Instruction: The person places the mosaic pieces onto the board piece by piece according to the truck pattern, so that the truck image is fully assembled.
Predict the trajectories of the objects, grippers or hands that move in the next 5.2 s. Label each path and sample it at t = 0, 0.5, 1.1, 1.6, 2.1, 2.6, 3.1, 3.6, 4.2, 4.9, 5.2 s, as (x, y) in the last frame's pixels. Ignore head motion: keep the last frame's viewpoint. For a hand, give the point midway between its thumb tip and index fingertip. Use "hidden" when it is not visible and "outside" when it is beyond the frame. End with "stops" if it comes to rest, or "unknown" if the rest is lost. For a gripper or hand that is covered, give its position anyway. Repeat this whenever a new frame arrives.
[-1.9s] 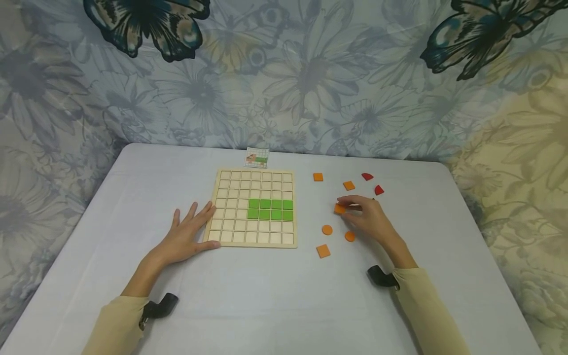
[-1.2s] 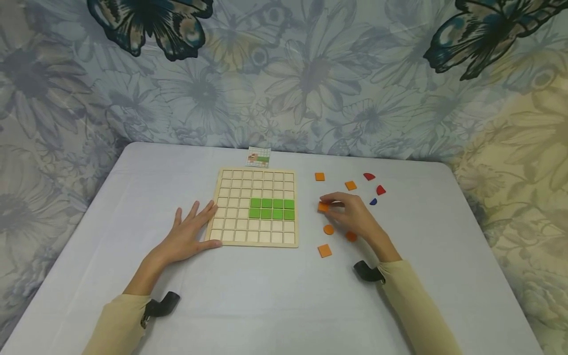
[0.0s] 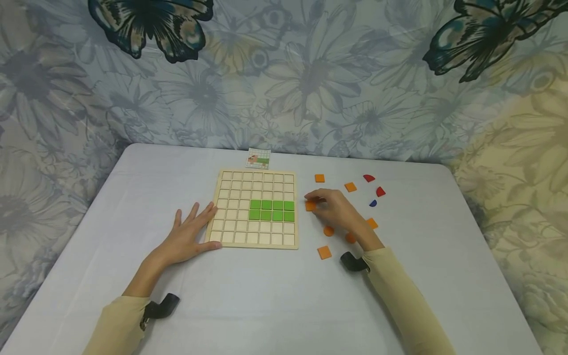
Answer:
orange square tile: (311, 206) (293, 201) (273, 201) (257, 203) (247, 205) stops
right hand: (316, 205) (299, 201) (276, 201) (261, 202) (251, 204) (248, 204) (267, 195) (304, 183) (325, 175) (325, 178) (319, 178)

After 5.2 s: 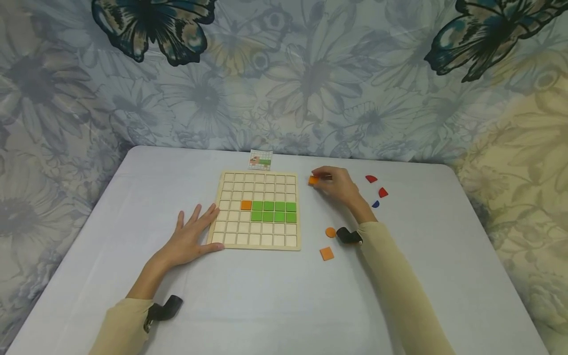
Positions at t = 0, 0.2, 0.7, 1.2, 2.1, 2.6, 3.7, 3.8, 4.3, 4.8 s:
orange square tile: (313, 181) (307, 182) (294, 184) (276, 190) (251, 194) stops
right hand: (321, 179) (315, 180) (302, 184) (282, 189) (257, 194) (254, 195) (264, 190) (268, 189) (296, 183) (323, 182)

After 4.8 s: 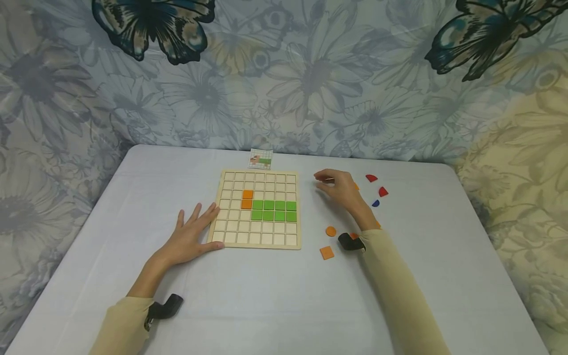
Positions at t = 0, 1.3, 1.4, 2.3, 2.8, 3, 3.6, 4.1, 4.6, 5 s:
red quarter-circle tile: (371, 177) (371, 177) (371, 177) (369, 180) (359, 182) (356, 180) (335, 182) (317, 183) (301, 185) (289, 186)
right hand: (323, 181) (377, 175) (378, 175) (379, 178) (369, 181) (365, 180) (343, 182) (325, 183) (308, 185) (295, 187)

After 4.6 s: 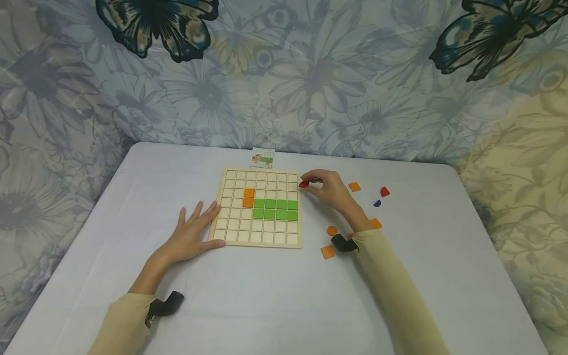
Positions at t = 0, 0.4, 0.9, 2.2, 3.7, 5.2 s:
red quarter-circle tile: (304, 184) (291, 185) (275, 188) (245, 193) (238, 193) (239, 193)
right hand: (310, 184) (297, 186) (281, 189) (250, 193) (243, 193) (278, 181)

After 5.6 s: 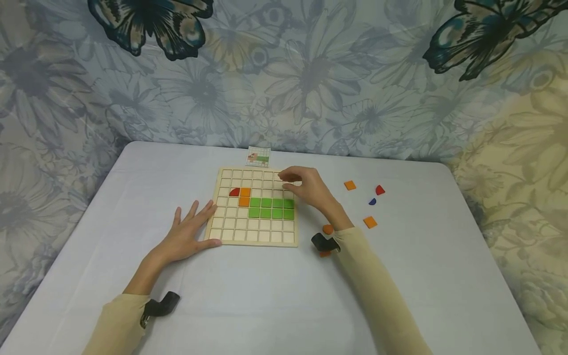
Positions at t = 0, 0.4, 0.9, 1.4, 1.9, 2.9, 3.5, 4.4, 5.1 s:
red quarter-circle tile: (380, 190) (380, 190) (380, 190) (380, 190) (380, 190) (378, 190) (377, 189) (372, 186) (359, 184)
right hand: (288, 182) (305, 184) (334, 183) (362, 183) (389, 184) (389, 188) (389, 189) (382, 185) (370, 185)

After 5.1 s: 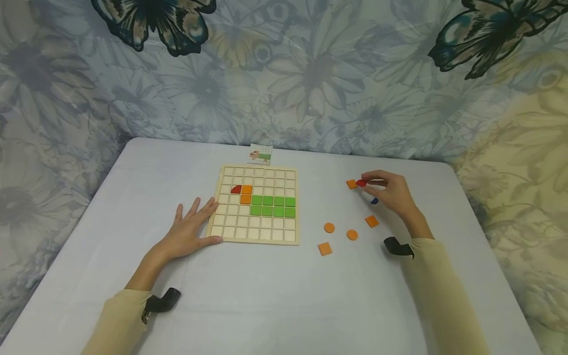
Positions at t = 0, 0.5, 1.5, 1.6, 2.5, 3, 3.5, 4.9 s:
red quarter-circle tile: (361, 183) (346, 186) (306, 182) (302, 183) (270, 187) (251, 193) (238, 197) (222, 199)
right hand: (373, 184) (355, 186) (315, 182) (311, 183) (277, 187) (256, 192) (242, 200) (228, 198)

